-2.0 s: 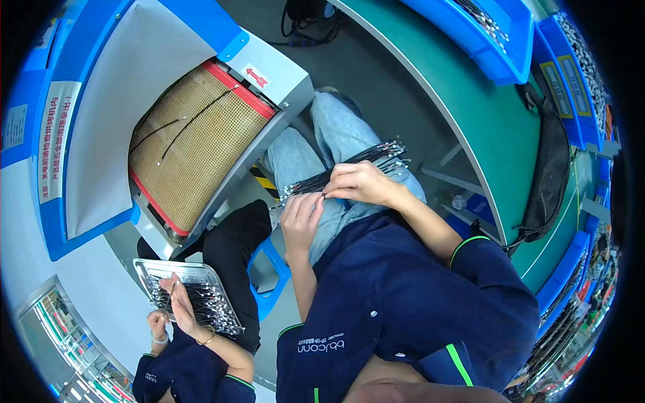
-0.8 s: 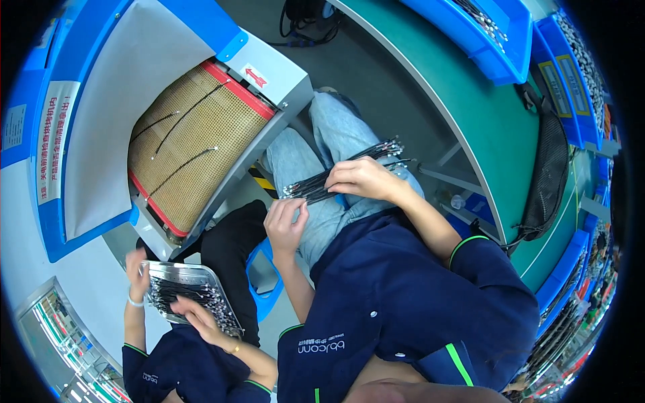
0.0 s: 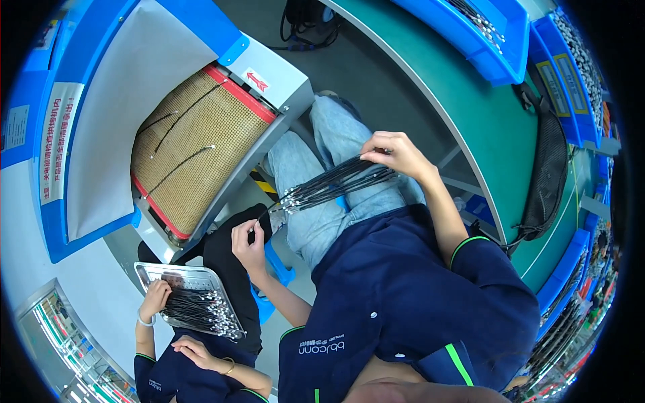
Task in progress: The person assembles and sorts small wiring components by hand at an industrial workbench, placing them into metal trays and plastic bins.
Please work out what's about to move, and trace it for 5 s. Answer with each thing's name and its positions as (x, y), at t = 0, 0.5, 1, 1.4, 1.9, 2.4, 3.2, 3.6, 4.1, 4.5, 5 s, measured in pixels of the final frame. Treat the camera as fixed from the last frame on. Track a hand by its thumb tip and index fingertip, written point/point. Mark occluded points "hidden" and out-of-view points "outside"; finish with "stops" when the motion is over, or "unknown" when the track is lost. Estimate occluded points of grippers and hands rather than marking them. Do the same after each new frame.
black cable with metal ends: (316, 179) (315, 180) (308, 186) (218, 182) (148, 154) (172, 125) stops
black cable with metal ends: hidden hidden hidden hidden hidden hidden (365, 182) (368, 177) (362, 177) (360, 178) (350, 181)
left hand: (257, 224)/(253, 222) (255, 224)/(252, 222) (248, 221)/(244, 221) (186, 209)/(184, 209) (146, 196)/(143, 197) (149, 207)/(139, 202) (301, 213)/(302, 204) (313, 200)/(313, 195) (314, 203)/(310, 198) (311, 200)/(308, 194) (306, 200)/(303, 196)
right hand: (364, 155)/(364, 153) (363, 160)/(364, 156) (362, 168)/(364, 163) (289, 157)/(292, 150) (208, 120)/(210, 112) (275, 150)/(269, 137) (355, 192)/(356, 186) (330, 194)/(325, 187) (325, 198)/(323, 192) (324, 197)/(322, 191) (330, 190)/(329, 183)

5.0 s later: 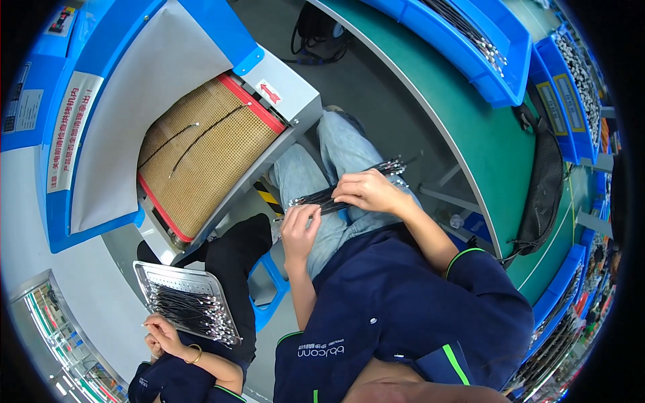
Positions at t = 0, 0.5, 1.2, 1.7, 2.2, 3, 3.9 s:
black cable with metal ends: (358, 194) (351, 195) (325, 192) (326, 193) (322, 200) (195, 171) (188, 148)
left hand: (316, 210)/(314, 206) (319, 208)/(317, 206) (266, 226)/(264, 224) (266, 228)/(263, 227) (259, 231)/(257, 229) (163, 204)/(161, 204) (206, 215)/(197, 207)
right hand: (339, 201)/(338, 195) (340, 203)/(338, 197) (375, 169)/(373, 164) (377, 169)/(377, 166) (377, 182)/(377, 179) (244, 144)/(244, 138) (333, 214)/(330, 208)

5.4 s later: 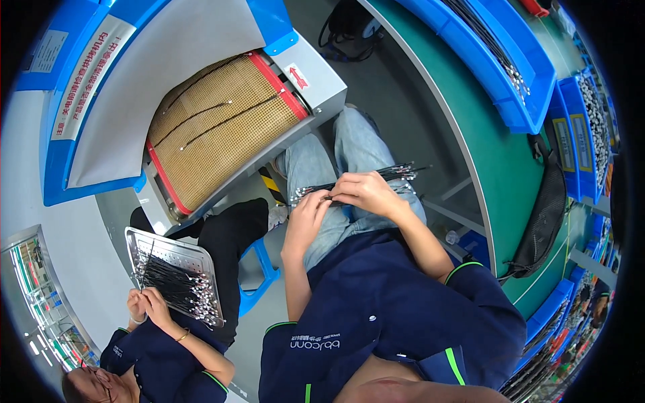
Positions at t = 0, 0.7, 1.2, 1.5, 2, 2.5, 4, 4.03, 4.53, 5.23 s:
black cable with metal ends: (371, 184) (377, 187) (371, 192) (366, 193) (378, 192) (342, 193) (330, 192) (330, 192) (326, 193) (324, 192)
left hand: (329, 202)/(327, 195) (327, 204)/(325, 199) (327, 204)/(327, 198) (326, 205)/(325, 199) (345, 218)/(343, 215) (290, 234)/(288, 232) (267, 223)/(265, 221) (267, 223)/(265, 221) (265, 224)/(262, 222) (261, 223)/(258, 221)
right hand: (337, 200)/(335, 193) (340, 201)/(338, 196) (341, 200)/(337, 195) (344, 198)/(343, 194) (365, 216)/(362, 210) (417, 192)/(415, 185) (403, 180)/(404, 177) (403, 181)/(404, 178) (401, 186)/(400, 180) (395, 186)/(396, 181)

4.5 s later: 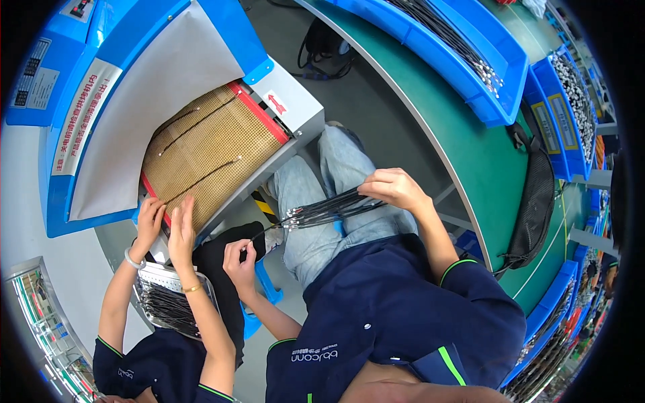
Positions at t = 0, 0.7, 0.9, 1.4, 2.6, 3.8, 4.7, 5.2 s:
black cable with metal ends: (312, 210) (310, 209) (302, 210) (220, 171) (204, 138) stops
left hand: (249, 242)/(246, 241) (245, 241)/(243, 240) (235, 242)/(232, 239) (160, 214)/(158, 213) (169, 221)/(163, 215) (299, 225)/(296, 220) stops
right hand: (364, 194)/(363, 189) (359, 195)/(360, 191) (345, 193)/(346, 189) (234, 165)/(236, 158) (269, 233)/(269, 227) (310, 218)/(308, 213) stops

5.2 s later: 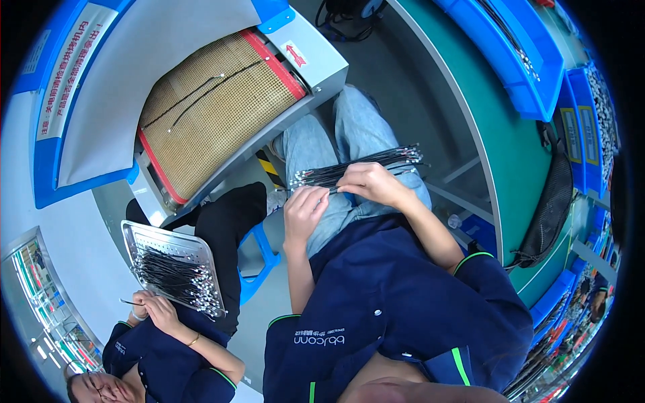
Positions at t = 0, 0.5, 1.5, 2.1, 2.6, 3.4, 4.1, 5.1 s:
black cable with metal ends: (363, 179) (338, 184) (351, 178) (343, 172) (230, 118) (242, 89) stops
black cable with metal ends: hidden (354, 190) (354, 190) (354, 190) (354, 190) (354, 190) (355, 188) (374, 180)
left hand: (325, 194)/(324, 189) (288, 204)/(286, 201) (267, 210)/(265, 207) (258, 202)/(255, 200) (184, 158)/(181, 157) (176, 162)/(167, 155) (317, 204)/(316, 200) (351, 193)/(350, 187)
right hand: (342, 191)/(342, 184) (364, 175)/(359, 169) (396, 165)/(396, 163) (394, 164)/(393, 161) (307, 98)/(308, 92) (311, 102)/(308, 96) (371, 188)/(370, 182) (370, 190)/(365, 183)

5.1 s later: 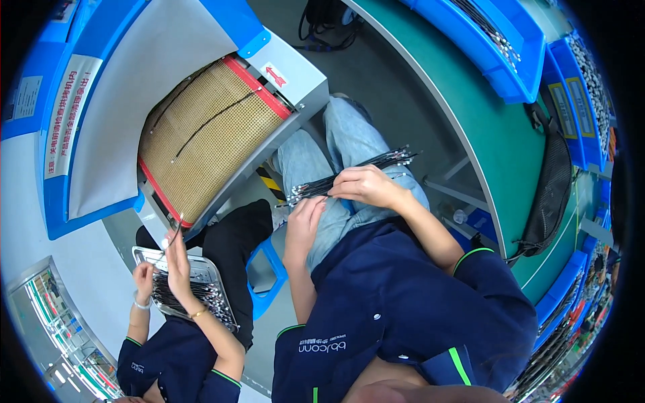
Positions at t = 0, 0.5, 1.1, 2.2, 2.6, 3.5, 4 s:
black cable with metal ends: (353, 186) (359, 188) (352, 186) (324, 174) (318, 180) (285, 185) (182, 147)
left hand: (324, 203)/(323, 197) (323, 202)/(322, 196) (320, 201)/(319, 197) (263, 215)/(260, 214) unknown
right hand: (339, 199)/(334, 193) (338, 200)/(337, 193) (339, 195)/(337, 188) (377, 155)/(376, 150) (372, 158)/(373, 154) (347, 163)/(347, 158) (225, 121)/(224, 116)

